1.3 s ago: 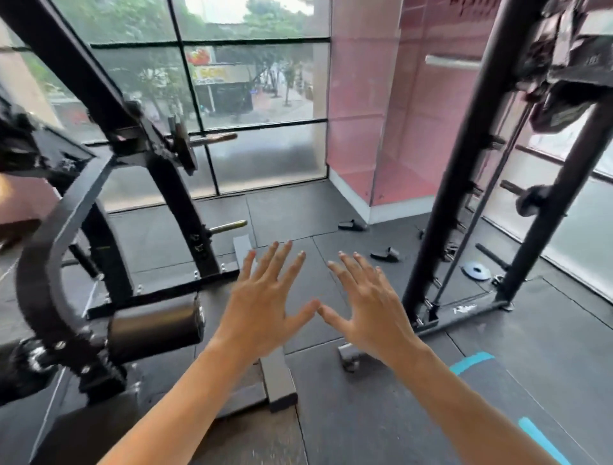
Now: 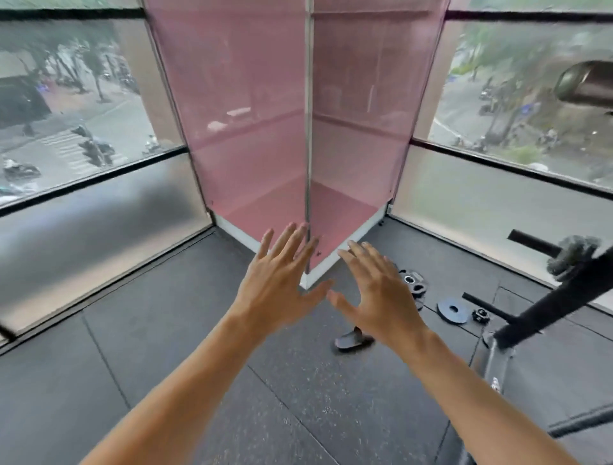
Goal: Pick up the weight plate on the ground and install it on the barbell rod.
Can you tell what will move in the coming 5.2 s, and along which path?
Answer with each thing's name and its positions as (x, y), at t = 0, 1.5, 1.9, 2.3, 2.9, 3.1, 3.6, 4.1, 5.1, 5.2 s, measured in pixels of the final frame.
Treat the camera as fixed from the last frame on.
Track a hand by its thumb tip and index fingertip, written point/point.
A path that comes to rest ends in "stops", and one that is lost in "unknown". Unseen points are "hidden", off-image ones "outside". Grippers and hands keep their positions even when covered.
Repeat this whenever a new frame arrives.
black 5 kg weight plate: (409, 280) (409, 280) (409, 280) (409, 280) (409, 280) (409, 281) (410, 277) (416, 269) (428, 250) (435, 237)
left hand: (331, 280)/(315, 232) (409, 126)/(416, 115) (429, 156)/(430, 151) (429, 212)/(430, 209) (405, 272)/(405, 270) (399, 279)/(397, 276) (383, 279)/(391, 279) (385, 279)/(392, 279) (427, 242)/(423, 252) (432, 228)/(427, 236)
right hand: (329, 288)/(340, 250) (416, 131)/(431, 120) (441, 165)/(449, 161) (444, 220)/(449, 220) (421, 289)/(425, 293) (421, 291)/(425, 294) (419, 285)/(424, 288) (427, 277)/(430, 277) (441, 246)/(446, 244) (448, 235)/(453, 234)

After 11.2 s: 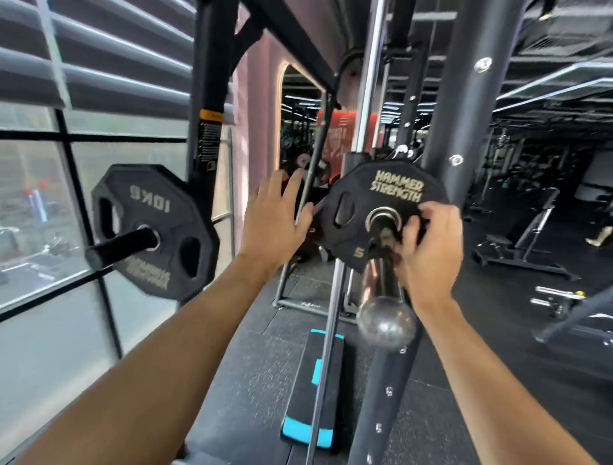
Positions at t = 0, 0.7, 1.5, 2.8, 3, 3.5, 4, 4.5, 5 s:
left hand: (306, 201)/(295, 172) (348, 227)/(330, 185) outside/(99, 437) outside outside outside outside outside outside
right hand: (418, 217)/(419, 208) (416, 242)/(418, 227) outside/(210, 436) outside outside outside outside outside outside

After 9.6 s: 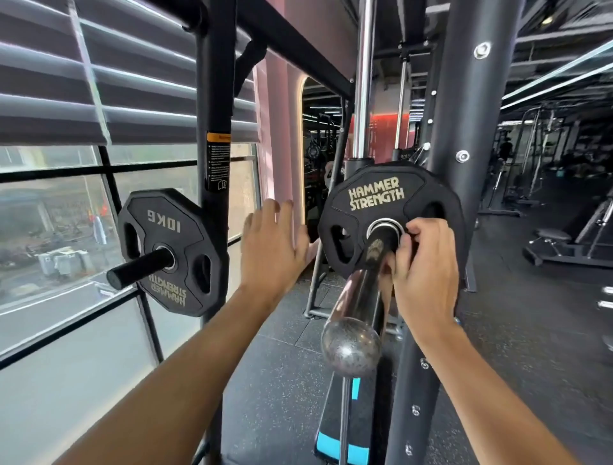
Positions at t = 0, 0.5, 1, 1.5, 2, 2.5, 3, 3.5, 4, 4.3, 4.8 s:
left hand: (299, 224)/(286, 207) (304, 297)/(300, 255) (182, 381)/(163, 355) outside outside outside outside outside outside outside outside
right hand: (413, 238)/(411, 233) (377, 304)/(387, 311) (215, 384)/(237, 349) outside outside outside outside outside outside outside outside

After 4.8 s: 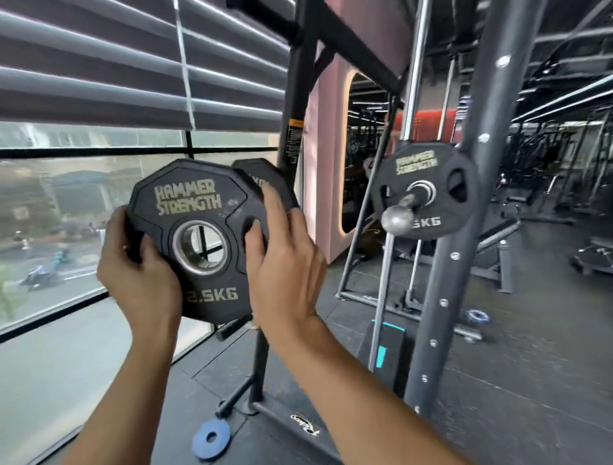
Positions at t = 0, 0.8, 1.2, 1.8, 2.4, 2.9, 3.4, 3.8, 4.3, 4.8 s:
small black 2.5 kg weight plate: (200, 246) (386, 212) (394, 226) (404, 211) (407, 206) stops
left hand: (146, 243)/(135, 207) (338, 189)/(340, 156) (349, 203)/(354, 171) (371, 193)/(374, 167) (374, 195)/(378, 168) (374, 201)/(379, 177) (405, 140)/(417, 136) (421, 148)/(420, 143) (425, 132)/(418, 149) (466, 126)/(433, 143)
right hand: (259, 221)/(265, 187) (451, 202)/(470, 172) (453, 221)/(471, 195) (451, 210)/(473, 186) (455, 202)/(465, 180) (455, 192)/(459, 175) (479, 180)/(477, 169) (466, 192)/(478, 184) (475, 184)/(475, 184) (485, 153)/(474, 163)

